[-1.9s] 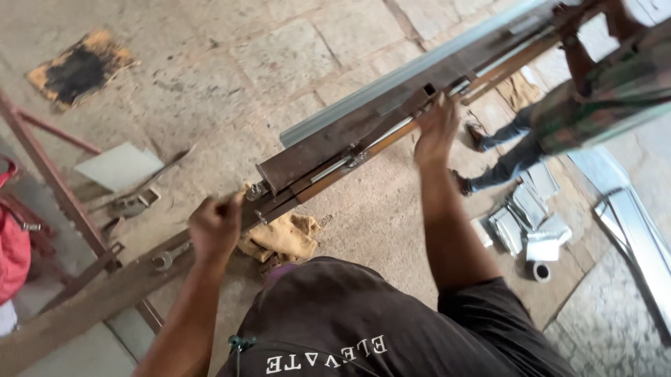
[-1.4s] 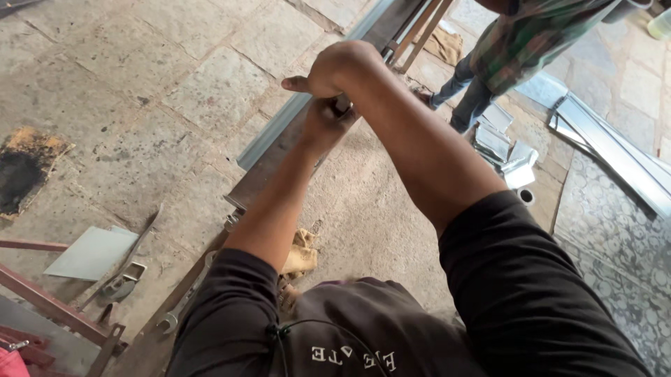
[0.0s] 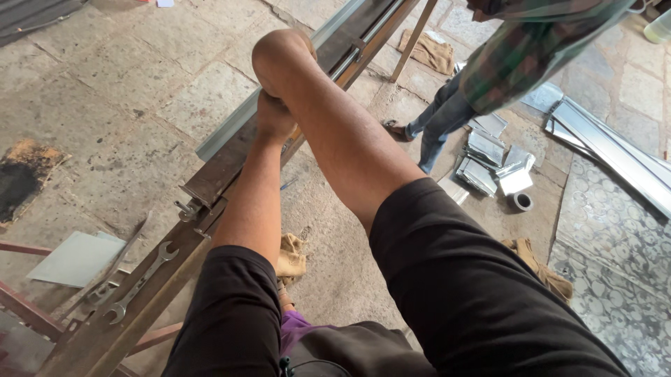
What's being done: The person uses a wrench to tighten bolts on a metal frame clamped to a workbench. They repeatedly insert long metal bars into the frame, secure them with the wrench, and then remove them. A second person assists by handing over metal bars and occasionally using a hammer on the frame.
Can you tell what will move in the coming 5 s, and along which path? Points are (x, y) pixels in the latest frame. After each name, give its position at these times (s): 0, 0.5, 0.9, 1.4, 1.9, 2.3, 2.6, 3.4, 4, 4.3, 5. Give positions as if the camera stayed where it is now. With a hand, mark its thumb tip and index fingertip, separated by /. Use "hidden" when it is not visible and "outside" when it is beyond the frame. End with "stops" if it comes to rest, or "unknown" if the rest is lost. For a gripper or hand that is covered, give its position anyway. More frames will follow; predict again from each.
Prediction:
rusty bending bar with two handles: (359, 54) (334, 90) (328, 98) (326, 107) (333, 80) (358, 78) (360, 53) (197, 242) (213, 255) (215, 257) outside
left hand: (311, 97)/(297, 84) (347, 228)/(344, 233) (347, 225)/(342, 228) (351, 226)/(346, 225) (358, 212)/(350, 212) (364, 212)/(359, 213) (360, 199)/(357, 199) outside (229, 256)/(231, 258) (229, 265)/(239, 271) outside
right hand: (294, 126)/(311, 123) (356, 246)/(357, 246) (354, 244)/(354, 243) (341, 238)/(348, 231) (352, 234)/(359, 228) (366, 229)/(367, 226) (365, 210)/(364, 209) outside (403, 203)/(408, 183) (389, 198)/(396, 173) outside

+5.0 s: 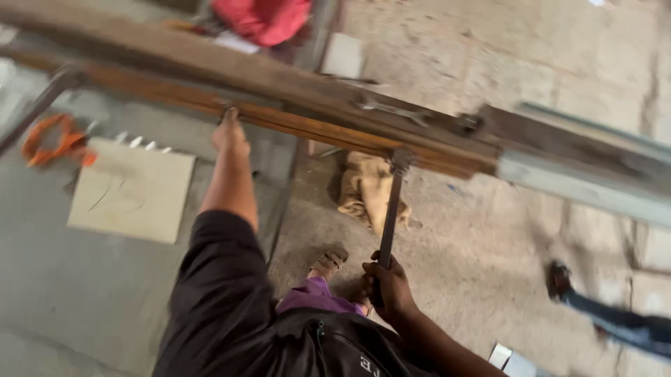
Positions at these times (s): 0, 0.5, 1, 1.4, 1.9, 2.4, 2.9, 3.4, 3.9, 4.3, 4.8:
silver open-ended wrench: (396, 110) (396, 110) (396, 110) (363, 128) (354, 144) (363, 141) (392, 186) (421, 166) (406, 124) (376, 131) (416, 135)
rusty bending bar with two handles: (229, 103) (168, 107) (120, 87) (132, 116) stops
steel clamp bolt with nut: (468, 123) (468, 123) (468, 123) (468, 123) (468, 123) (394, 147) (382, 159) (395, 148) (400, 142) (394, 137) (386, 138)
left hand: (231, 106)/(233, 118) (191, 146)/(201, 154) (304, 203)/(303, 208) (352, 142)/(357, 116) (346, 150)/(344, 146) (362, 139)/(349, 143) (419, 196)/(411, 202) (455, 186)/(447, 177) (335, 121)/(342, 134) (268, 89)/(284, 97) (259, 127)/(269, 138)
right hand: (366, 264)/(371, 254) (304, 127)/(305, 125) (288, 100)/(285, 103) (439, 203)/(433, 193) (446, 232)/(435, 226) (429, 219)/(421, 213) (416, 210)/(419, 194) (441, 175)/(453, 169) (412, 93)/(404, 77) (340, 127)/(331, 106) (439, 111)/(448, 110)

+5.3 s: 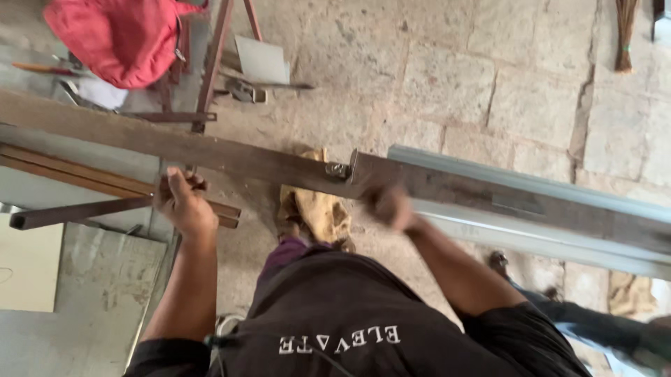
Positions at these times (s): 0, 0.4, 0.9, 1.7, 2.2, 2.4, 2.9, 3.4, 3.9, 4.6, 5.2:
silver open-ended wrench: (367, 191) (401, 166) (340, 168) (250, 170) stops
steel clamp bolt with nut: (335, 170) (340, 177) (357, 174) (346, 175) (345, 173) (352, 161) (364, 176) (370, 185) (372, 201) stops
left hand: (182, 174)/(193, 181) (340, 186)/(337, 173) (307, 206)/(301, 209) (302, 170)/(299, 172) (334, 106)/(345, 106) (348, 128)/(365, 114) (349, 183)/(355, 162) (346, 181)/(347, 168) (304, 186)/(314, 179) (304, 132)/(304, 122) (364, 149)/(367, 142)
right hand: (380, 207)/(360, 202) (446, 137)/(452, 125) (246, 158)/(236, 138) (322, 166)/(333, 154) (408, 193)/(418, 184) (411, 202)/(419, 194) (434, 217)/(438, 209) (447, 234)/(449, 228) (465, 243)/(465, 238) (468, 234)/(466, 233) (473, 222)/(471, 219)

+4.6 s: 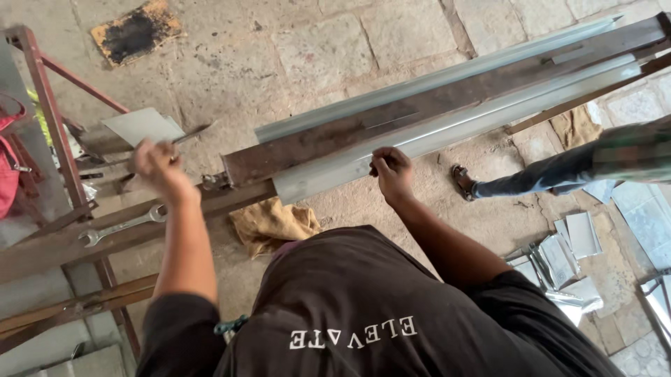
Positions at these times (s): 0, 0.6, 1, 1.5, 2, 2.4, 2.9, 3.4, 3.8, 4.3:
long folded galvanized sheet: (467, 126) (467, 126) (467, 126) (467, 126) (485, 126) (473, 125) (518, 119) stops
long dark steel clamping beam: (456, 97) (456, 97) (456, 97) (456, 97) (456, 97) (415, 112) (417, 125) (411, 139) (406, 144) (440, 134)
steel clamp bolt with nut: (214, 182) (214, 182) (214, 182) (208, 189) (105, 232) (105, 232) (105, 232) (105, 232) (105, 232) hidden
left hand: (159, 151)/(161, 142) (218, 134)/(224, 126) (187, 132)/(201, 135) (179, 196)/(166, 184) (304, 183)/(306, 187) (277, 144)/(283, 152) (286, 147)/(295, 156) (302, 165)/(301, 170) (303, 169)/(298, 172) (301, 165)/(308, 168)
right hand: (375, 154)/(373, 154) (366, 141)/(363, 139) (371, 142)/(368, 140) (381, 135)/(379, 134) (479, 106)/(485, 104) (497, 90)/(494, 89) (519, 84)/(506, 92) (544, 82)/(535, 88) (541, 88)/(531, 92) (544, 91)/(536, 94)

